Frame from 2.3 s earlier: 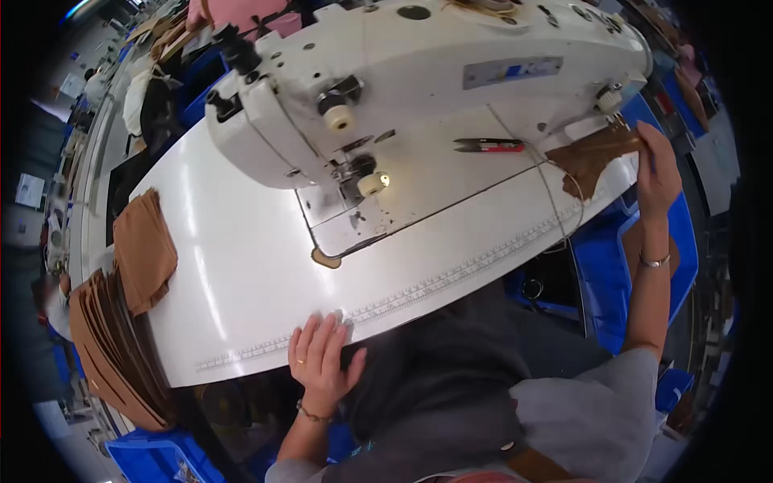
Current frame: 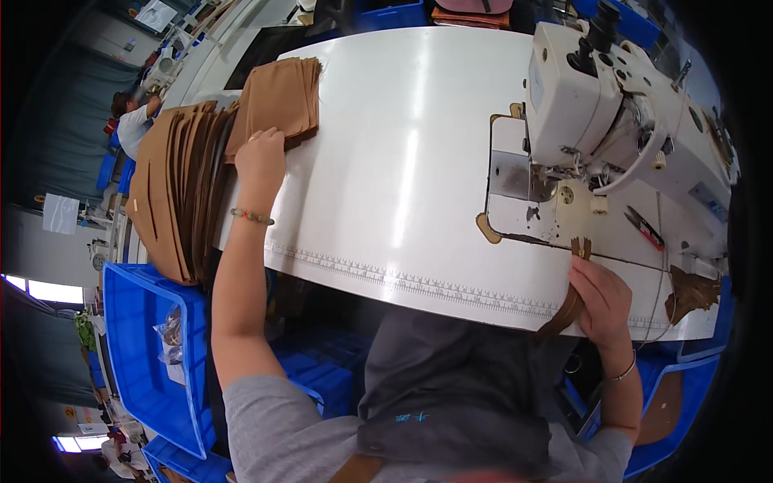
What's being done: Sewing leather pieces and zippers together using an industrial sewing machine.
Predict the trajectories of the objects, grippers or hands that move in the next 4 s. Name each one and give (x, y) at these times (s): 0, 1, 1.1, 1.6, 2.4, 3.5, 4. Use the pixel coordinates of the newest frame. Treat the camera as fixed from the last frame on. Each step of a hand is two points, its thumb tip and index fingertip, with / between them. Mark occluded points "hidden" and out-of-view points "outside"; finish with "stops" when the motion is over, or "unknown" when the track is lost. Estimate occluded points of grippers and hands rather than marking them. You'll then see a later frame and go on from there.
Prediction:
brown zipper with gold teeth: (572, 302) (572, 302) (572, 302) (571, 303) (555, 287) (558, 280) (558, 276)
brown fabric lining piece: (273, 103) (276, 105) (276, 105) (362, 129) (546, 264) (558, 243) (560, 241)
left hand: (275, 142)/(278, 144) (265, 129)/(249, 127) (264, 126)/(248, 122) (365, 158)/(355, 143) (493, 231)/(494, 193) (506, 243)/(528, 206) (517, 182)/(515, 159)
right hand: (576, 289)/(574, 272) (575, 289)/(573, 273) (575, 288)/(572, 272) (577, 288)/(574, 272) (544, 257)/(535, 248) (550, 237)/(540, 211) (553, 232)/(542, 205)

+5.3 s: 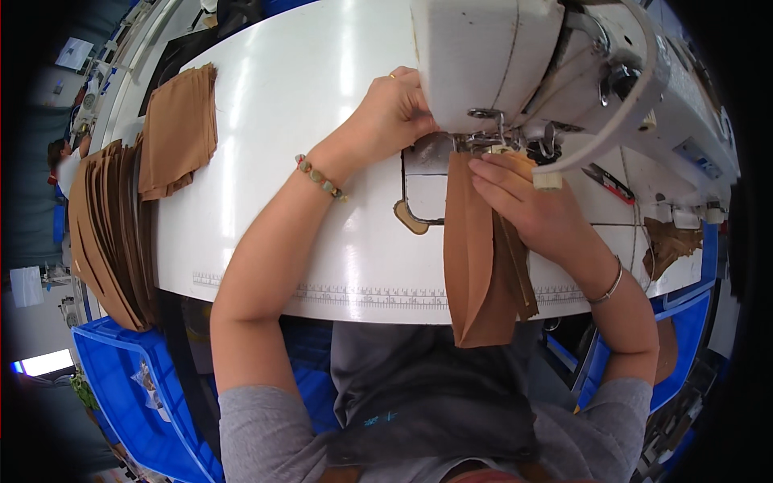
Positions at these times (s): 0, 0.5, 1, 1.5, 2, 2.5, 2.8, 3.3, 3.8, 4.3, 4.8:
brown zipper with gold teeth: (512, 248) (512, 253) (497, 258) (484, 252) (487, 224) (488, 238) (500, 252) (499, 265) (507, 264) (510, 259) (512, 259)
brown fabric lining piece: (481, 250) (479, 254) (469, 268) (454, 257) (463, 226) (465, 236) (471, 252) (473, 263) (482, 259) (484, 251) (484, 250)
left hand: (439, 128)/(452, 118) (446, 139)/(452, 112) (434, 212)/(432, 163) (444, 231)/(436, 161) (446, 231)/(446, 168) (438, 203)/(453, 161) (421, 183)/(449, 136) (382, 188)/(401, 158) (415, 173)/(413, 136) (430, 171)/(441, 144) (436, 196)/(437, 154)
right hand: (500, 198)/(483, 180) (492, 202)/(491, 195) (479, 202)/(478, 195) (471, 192)/(471, 181) (487, 169)/(491, 160) (483, 178)/(489, 177) (490, 194)/(491, 190) (486, 204)/(478, 182) stops

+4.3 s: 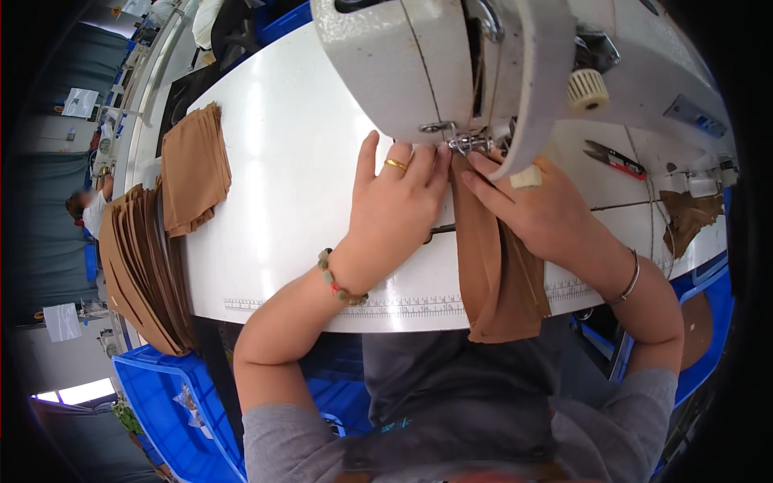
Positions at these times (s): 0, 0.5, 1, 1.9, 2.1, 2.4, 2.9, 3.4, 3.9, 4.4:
brown zipper with gold teeth: (521, 256) (522, 256) (515, 255) (515, 252) (518, 255) (511, 253) (497, 249) (481, 244) (479, 236) (480, 237)
brown fabric lining piece: (493, 251) (492, 250) (495, 249) (496, 244) (496, 243) (492, 233) (499, 238) (504, 267) (509, 259) (511, 253)
left hand: (430, 179)/(437, 150) (440, 203)/(434, 162) (461, 240)/(450, 179) (462, 224)/(451, 167) (456, 291)/(464, 258) (448, 343)/(463, 317) (464, 262)/(465, 214) (458, 243)/(457, 180) (456, 246)/(457, 178) (451, 246)/(455, 179)
right hand: (498, 204)/(480, 179) (495, 201)/(477, 177) (494, 203)/(475, 178) (493, 191)/(469, 167) (493, 206)/(466, 183) (502, 305)/(478, 283) (500, 346)/(486, 317) (496, 241)/(481, 224) (487, 230)/(472, 207) (492, 219)/(471, 188)

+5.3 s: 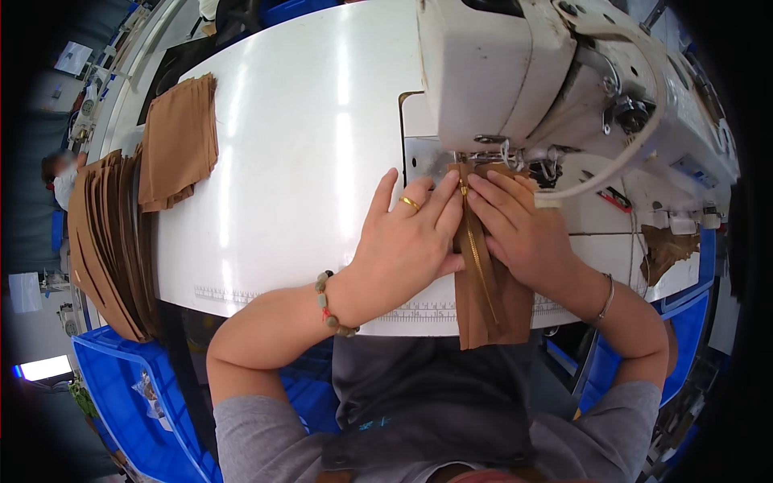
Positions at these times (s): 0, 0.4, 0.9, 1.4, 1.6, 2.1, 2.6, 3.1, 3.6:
brown fabric lining piece: (502, 272) (502, 271) (504, 272) (505, 267) (505, 267) (506, 240) (505, 241) (503, 240) (500, 263)
left hand: (448, 260)/(457, 195) (452, 259)/(454, 189) (454, 259)/(457, 193) (457, 250)/(459, 184) (456, 251)/(460, 186) (449, 265)/(474, 221) (445, 309)/(468, 277) (450, 317)/(470, 287) (458, 327)/(473, 303)
right hand: (480, 242)/(472, 198) (490, 235)/(472, 194) (484, 236)/(475, 197) (487, 225)/(477, 185) (488, 224)/(480, 184) (481, 334)/(475, 309) (480, 339)/(476, 330) (481, 341)/(491, 321) (472, 255)/(462, 195)

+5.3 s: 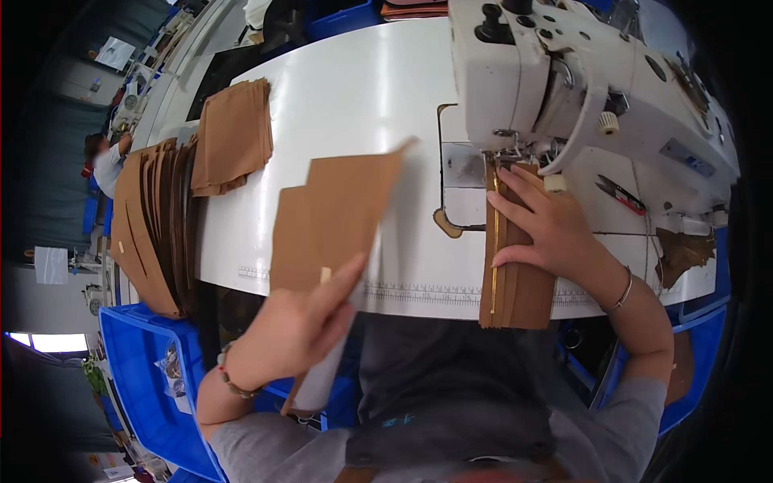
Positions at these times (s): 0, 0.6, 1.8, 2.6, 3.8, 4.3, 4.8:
brown zipper with gold teeth: (495, 235) (489, 274) (493, 272) (497, 236) stops
brown fabric lining piece: (522, 260) (543, 304) (546, 302) hidden hidden hidden hidden
brown leather panel with slot: (329, 248) (455, 287) (455, 277) (460, 245) stops
left hand: (327, 305)/(339, 249) (470, 256)/(488, 205) (479, 217)/(487, 176) (474, 216)/(478, 181) (467, 219)/(487, 187) (466, 216)/(487, 185) (466, 209)/(486, 183)
right hand: (495, 266)/(496, 196) (508, 230)/(496, 189) (510, 244)/(501, 207) (498, 263)/(497, 201) stops

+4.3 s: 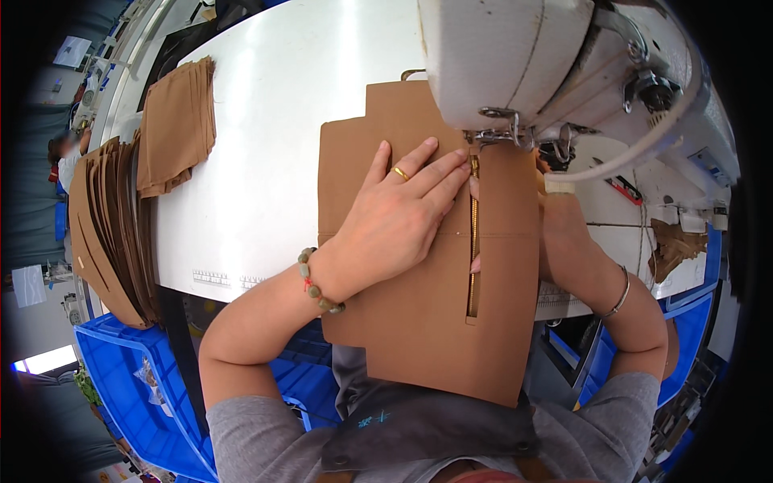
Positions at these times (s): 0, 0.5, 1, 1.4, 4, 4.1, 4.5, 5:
brown fabric lining piece: hidden hidden (543, 252) (537, 288) (545, 239) (544, 240) (542, 247) (542, 248)
left hand: (438, 203)/(463, 167) (438, 195)/(462, 164) (451, 195)/(463, 168) (459, 205)/(467, 167) (474, 210)/(469, 160) (475, 215)/(469, 162) stops
right hand: (477, 258)/(476, 186) (482, 255)/(475, 189) (539, 204)/(538, 186) (493, 222)/(489, 163) unknown

